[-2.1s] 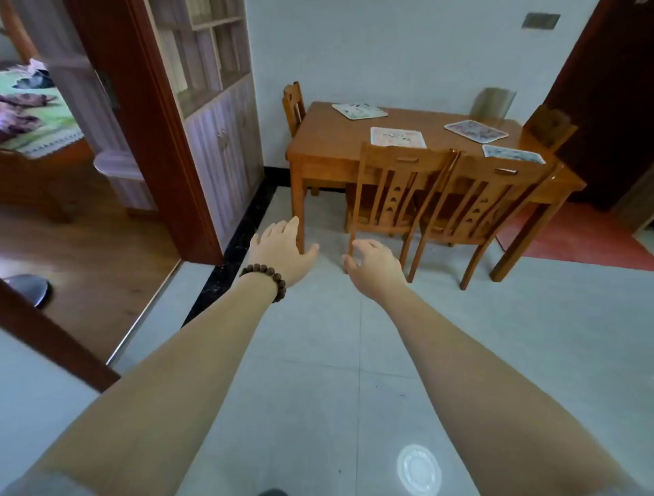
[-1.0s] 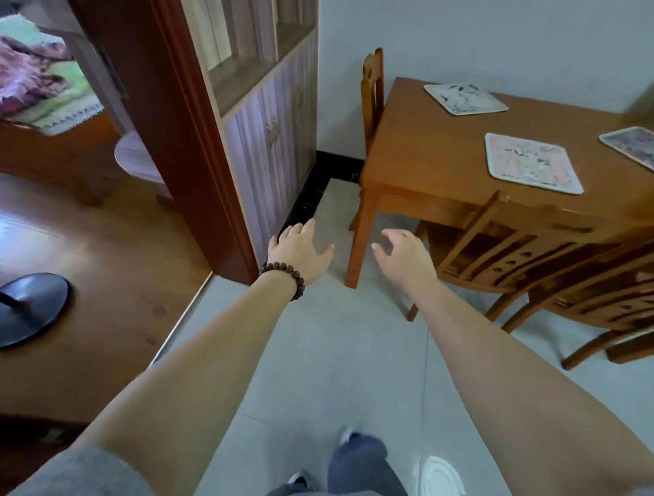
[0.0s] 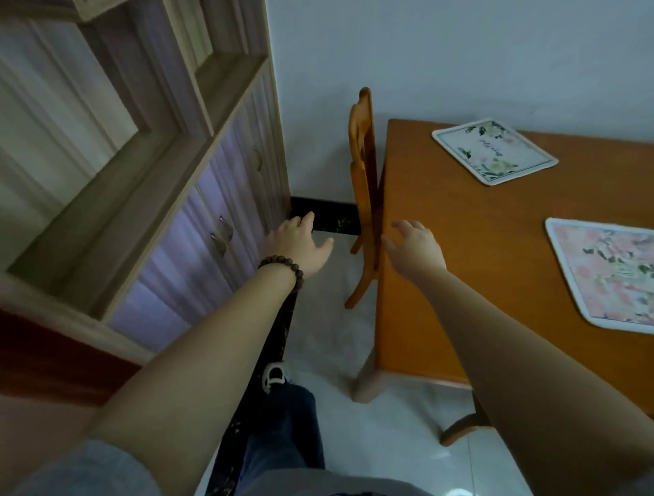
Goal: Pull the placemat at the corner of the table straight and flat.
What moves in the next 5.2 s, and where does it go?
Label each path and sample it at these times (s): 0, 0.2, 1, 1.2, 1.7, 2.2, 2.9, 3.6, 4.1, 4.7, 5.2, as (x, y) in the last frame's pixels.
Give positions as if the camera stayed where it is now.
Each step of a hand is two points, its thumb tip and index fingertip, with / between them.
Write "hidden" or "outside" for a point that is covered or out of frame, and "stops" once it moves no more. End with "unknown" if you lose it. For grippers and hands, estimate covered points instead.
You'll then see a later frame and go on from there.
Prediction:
white floral placemat with 'Beautiful' text: (495, 151) (495, 151) (495, 151) (495, 151) (495, 151) (488, 151) (488, 157) (470, 159) (440, 167) (434, 172) (430, 178)
left hand: (330, 235)/(310, 209) (323, 190)/(309, 170) (387, 110)/(385, 93) (413, 109)/(413, 93) (448, 125)/(454, 112) (448, 153)/(465, 133) (451, 153)/(462, 151) (433, 151)/(439, 158) (417, 171)/(412, 178) (425, 182)/(432, 165) (419, 161)/(439, 142)
right hand: (385, 233)/(393, 222) (379, 198)/(390, 193) (424, 148)/(437, 148) (444, 142)/(457, 144) (466, 152)/(482, 155) (460, 156)/(487, 155) (466, 163)/(484, 161) (454, 175)/(457, 167) (449, 195)/(443, 180) (446, 197)/(458, 186) (426, 177)/(455, 184)

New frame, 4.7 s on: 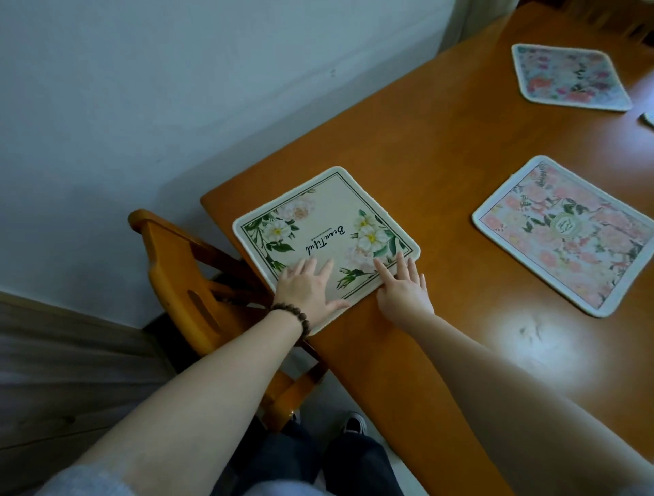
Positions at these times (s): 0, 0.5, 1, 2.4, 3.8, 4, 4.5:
white floral placemat with 'Beautiful' text: (325, 243) (321, 247) (331, 247) (343, 244) (327, 244) (326, 245) (321, 245)
left hand: (351, 297)/(329, 254) (303, 252)/(300, 202) (300, 247)/(297, 202) (310, 227)/(313, 186) (257, 274)/(273, 217) (257, 273)/(272, 218) (317, 274)/(324, 237)
right hand: (380, 283)/(377, 254) (334, 272)/(372, 254) (336, 264)/(379, 252) (322, 269)/(379, 268) (286, 307)/(340, 287) (285, 306)/(339, 287) (338, 304)/(381, 301)

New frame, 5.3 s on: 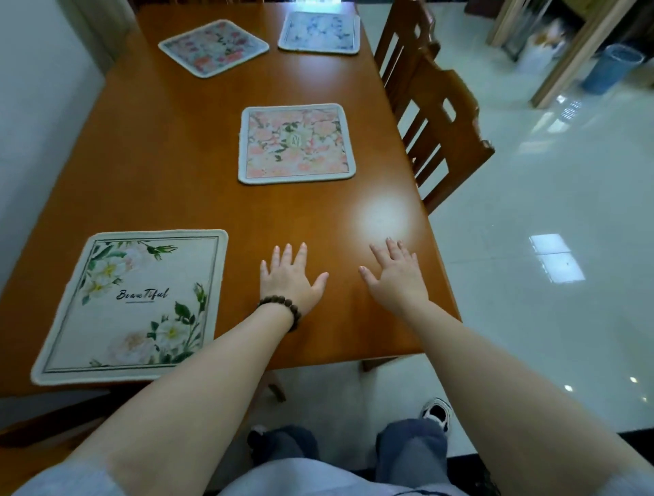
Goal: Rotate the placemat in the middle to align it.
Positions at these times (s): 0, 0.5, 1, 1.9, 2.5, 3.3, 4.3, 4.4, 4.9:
pink rose-patterned placemat: (295, 142) (295, 142) (295, 142) (295, 142) (298, 137) (288, 147) (287, 158) (287, 158) (297, 152)
left hand: (327, 268)/(303, 238) (425, 225)/(389, 206) (417, 177)/(379, 166) (363, 139)/(331, 147) (352, 137)/(328, 154) (335, 170)/(314, 175) (342, 142)/(321, 162) (343, 143)/(321, 165) (343, 166)/(313, 173)
right hand: (359, 264)/(372, 238) (452, 217)/(444, 195) (439, 155)/(426, 134) (370, 104)/(350, 96) (342, 105)/(320, 101) (348, 132)/(322, 121) (289, 126)/(264, 123) (288, 126)/(264, 123) (318, 125)/(295, 114)

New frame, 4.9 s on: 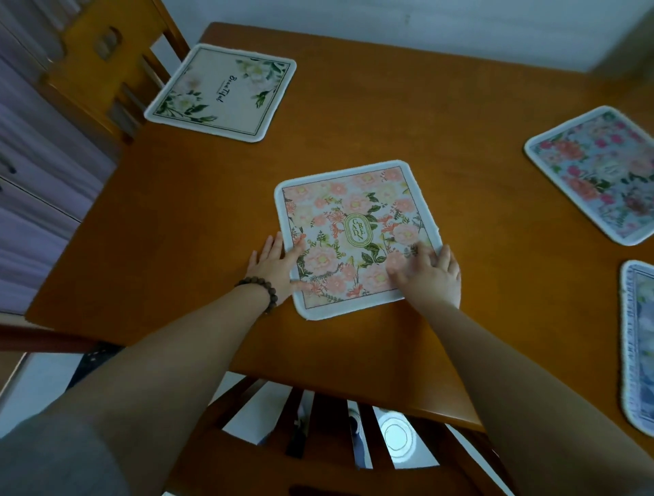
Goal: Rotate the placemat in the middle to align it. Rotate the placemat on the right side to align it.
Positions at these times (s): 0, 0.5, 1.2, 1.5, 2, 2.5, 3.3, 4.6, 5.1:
pink rose-patterned placemat: (358, 235) (358, 257) (348, 299) (347, 299) (343, 299) stops
blue floral placemat with lettered border: (640, 343) (640, 343) (640, 343) (640, 343) (640, 343) (640, 343) (640, 343) (648, 341) (594, 326)
left hand: (310, 283)/(302, 237) (319, 332)/(299, 261) (293, 385)/(282, 304) (288, 384)/(274, 305) (284, 382)/(270, 304) (317, 340)/(296, 290) (582, 435)/(570, 354) outside (650, 424)/(601, 354)
right hand: (390, 266)/(422, 242) (373, 316)/(417, 290) (360, 380)/(409, 337) (356, 398)/(406, 333) (362, 394)/(403, 335) (401, 361)/(450, 330) outside outside outside

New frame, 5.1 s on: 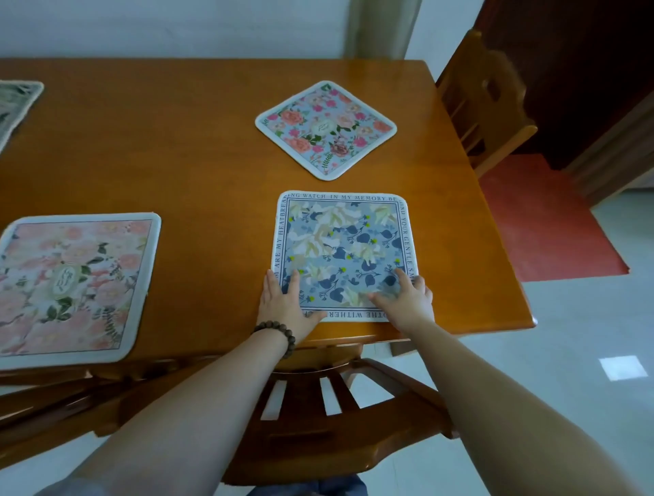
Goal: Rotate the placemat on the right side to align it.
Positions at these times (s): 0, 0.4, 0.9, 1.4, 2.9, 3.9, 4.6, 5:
blue floral placemat with lettered border: (342, 253) (304, 250) (305, 249) (307, 250) (311, 274) (319, 282) (307, 283) (309, 278)
left hand: (326, 307)/(293, 265) (284, 309)/(249, 272) (284, 311)/(254, 277) (270, 283)/(243, 245) (273, 316)/(252, 290) (277, 249)/(256, 210) (266, 318)/(237, 268) (278, 346)/(240, 277)
right hand: (368, 288)/(397, 265) (323, 284)/(358, 258) (334, 304)/(359, 262) (329, 303)/(368, 262) (362, 266)/(366, 252) (327, 300)/(365, 274) (336, 262)/(363, 226) (329, 297)/(364, 262)

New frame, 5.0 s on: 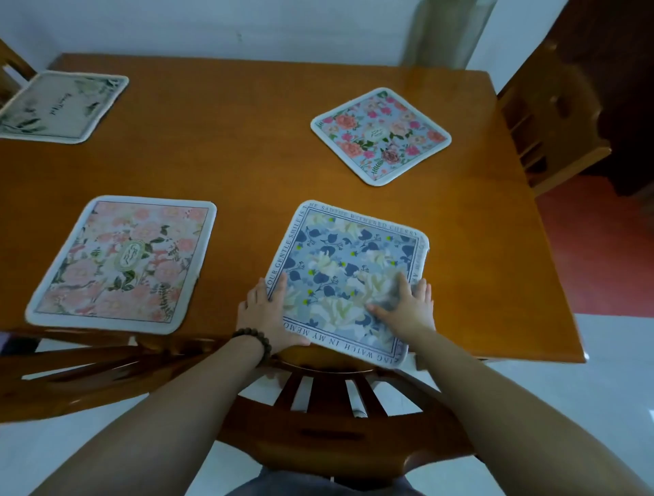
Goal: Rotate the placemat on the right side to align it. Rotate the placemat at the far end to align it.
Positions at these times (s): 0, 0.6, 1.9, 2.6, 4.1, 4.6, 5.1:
blue floral placemat with lettered border: (345, 279) (344, 270) (348, 272) (349, 270) (297, 267) stops
left hand: (311, 341)/(283, 270) (314, 339)/(281, 278) (312, 345)/(265, 283) (314, 341)/(267, 283) (648, 285)/(605, 243) outside/(614, 170) (590, 95)/(549, 85)
right hand: (365, 301)/(403, 269) (368, 349)/(400, 283) (376, 347)/(431, 290) (376, 348)/(428, 293) outside outside (652, 83)/(643, 66)

